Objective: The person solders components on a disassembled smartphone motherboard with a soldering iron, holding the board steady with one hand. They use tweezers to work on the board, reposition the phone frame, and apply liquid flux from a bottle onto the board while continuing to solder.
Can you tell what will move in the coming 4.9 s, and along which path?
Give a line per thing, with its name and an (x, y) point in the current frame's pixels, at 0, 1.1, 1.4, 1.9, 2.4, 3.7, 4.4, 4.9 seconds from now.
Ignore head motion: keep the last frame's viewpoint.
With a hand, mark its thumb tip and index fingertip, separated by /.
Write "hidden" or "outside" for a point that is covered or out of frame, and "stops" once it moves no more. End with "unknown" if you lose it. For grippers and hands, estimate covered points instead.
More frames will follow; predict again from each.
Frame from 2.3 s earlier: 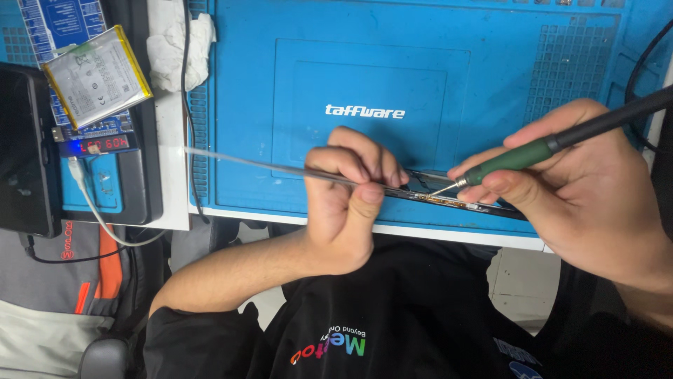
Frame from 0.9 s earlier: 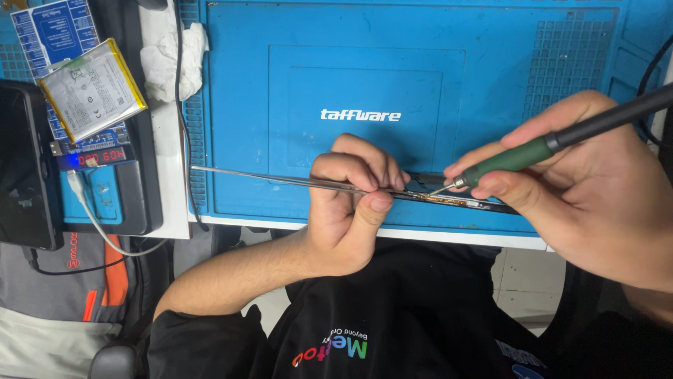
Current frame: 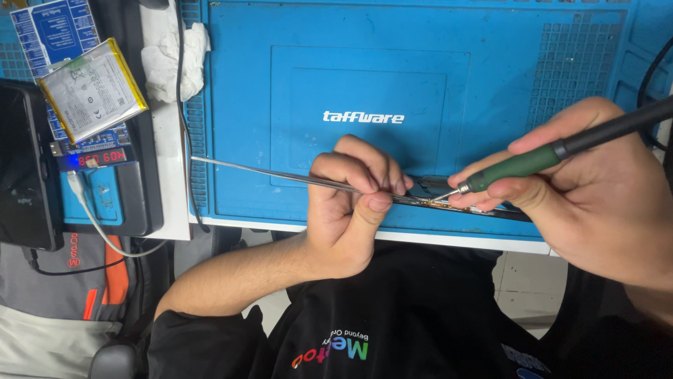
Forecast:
right hand: (488, 185)/(476, 192) (502, 175)/(517, 140) (499, 177)/(492, 175) (490, 185)/(471, 187) (498, 178)/(499, 160) (510, 169)/(525, 140) (509, 173)/(522, 141) (504, 170)/(512, 149)

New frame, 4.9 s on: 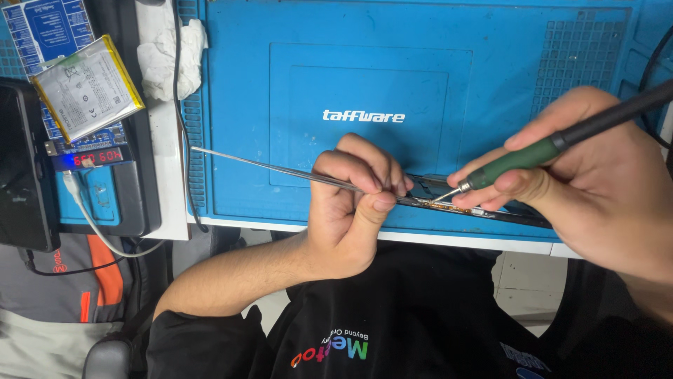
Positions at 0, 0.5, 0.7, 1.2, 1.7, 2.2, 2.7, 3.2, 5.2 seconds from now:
green-handled soldering iron: (557, 142) (569, 173) (566, 165) (563, 161) (562, 152) (563, 150) (562, 152) stops
metal tweezers: (305, 174) (305, 175) (306, 175) (306, 175) (305, 174) (305, 172) (303, 178) (302, 194) (303, 189)
right hand: (505, 169)/(512, 148) (488, 199)/(471, 190) (486, 197)/(469, 193) (489, 192)/(471, 193) (491, 186)/(477, 192) (492, 181)/(477, 184) (496, 179)/(488, 182) (493, 180)/(489, 184) (502, 178)/(519, 158)

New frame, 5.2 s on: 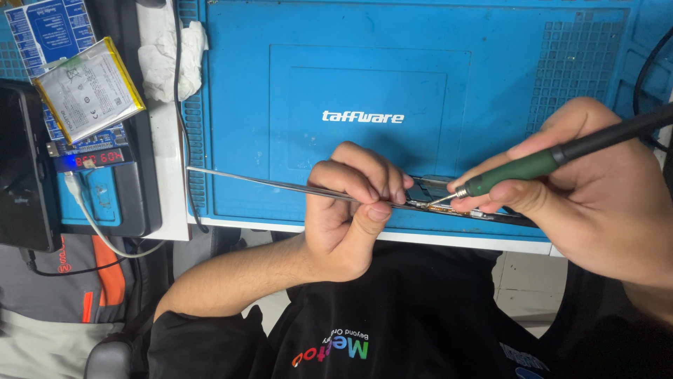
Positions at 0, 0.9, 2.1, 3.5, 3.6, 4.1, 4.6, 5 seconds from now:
green-handled soldering iron: (556, 156) (555, 154) (621, 142) (636, 156) outside (659, 156) (614, 172) (582, 183)
metal tweezers: (302, 188) (299, 183) (334, 123) stops
disassembled smartphone frame: (455, 206) (454, 205) (455, 197) (452, 192) (457, 191) (463, 192) (479, 193) (458, 190)
left hand: (386, 208)/(367, 194) (378, 204)/(361, 189) (360, 198)/(383, 164) (381, 189)/(386, 163) (373, 189)/(381, 163) (376, 185)/(395, 169) (394, 194)/(409, 176) (393, 200)/(414, 187)
right hand: (499, 178)/(516, 158) (497, 179)/(513, 159) (550, 153)/(575, 125) (576, 158)/(606, 137) outside unknown

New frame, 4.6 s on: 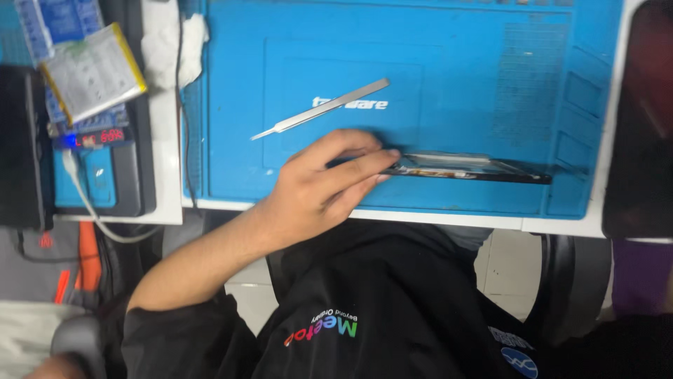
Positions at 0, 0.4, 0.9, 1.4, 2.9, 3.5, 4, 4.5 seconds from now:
green-handled soldering iron: (564, 142) (540, 154) (539, 145) (538, 152) (545, 178) (545, 187) (544, 190) (545, 183)
disassembled smartphone frame: (454, 168) (436, 167) stops
left hand: (379, 175)/(392, 154) (378, 181)/(396, 164) stops
right hand: (585, 67)/(609, 36) (486, 176)/(496, 137) (486, 168)/(489, 141) (479, 174)/(476, 149) (486, 202)/(480, 206) (479, 203)/(465, 199) (477, 208)/(449, 199) (483, 206)/(474, 205)

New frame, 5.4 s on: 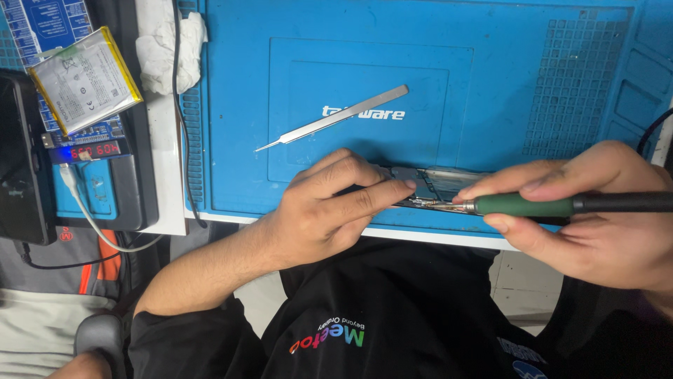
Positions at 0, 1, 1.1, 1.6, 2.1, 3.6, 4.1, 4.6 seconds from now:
green-handled soldering iron: (577, 203) (539, 135) (540, 121) (536, 85) (548, 70) hidden (545, 127) (542, 157)
disassembled smartphone frame: (454, 191) (453, 173) (455, 167) (452, 154) (455, 140) hidden (452, 150) (451, 180)
left hand: (391, 199)/(410, 187) (384, 177)/(404, 158) (387, 172)/(403, 150) (389, 149)/(369, 139) (351, 130)/(349, 124) unknown
right hand: (496, 219)/(486, 218) (480, 169)/(503, 142) (482, 157)/(502, 132) (479, 123)/(500, 100) (485, 107)/(508, 80) unknown

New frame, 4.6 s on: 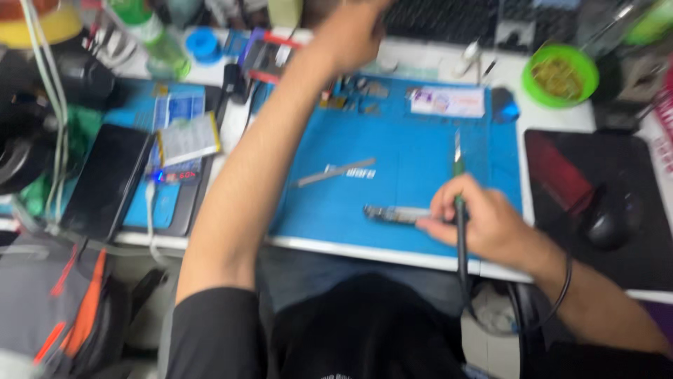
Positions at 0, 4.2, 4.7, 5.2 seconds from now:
green-handled soldering iron: (460, 198) hidden hidden outside
disassembled smartphone frame: (410, 217) (422, 197) (402, 207) (401, 209)
left hand: (383, 30)/outside (384, 191)/(384, 180) (354, 205)/(355, 195) (346, 213)/(358, 201)

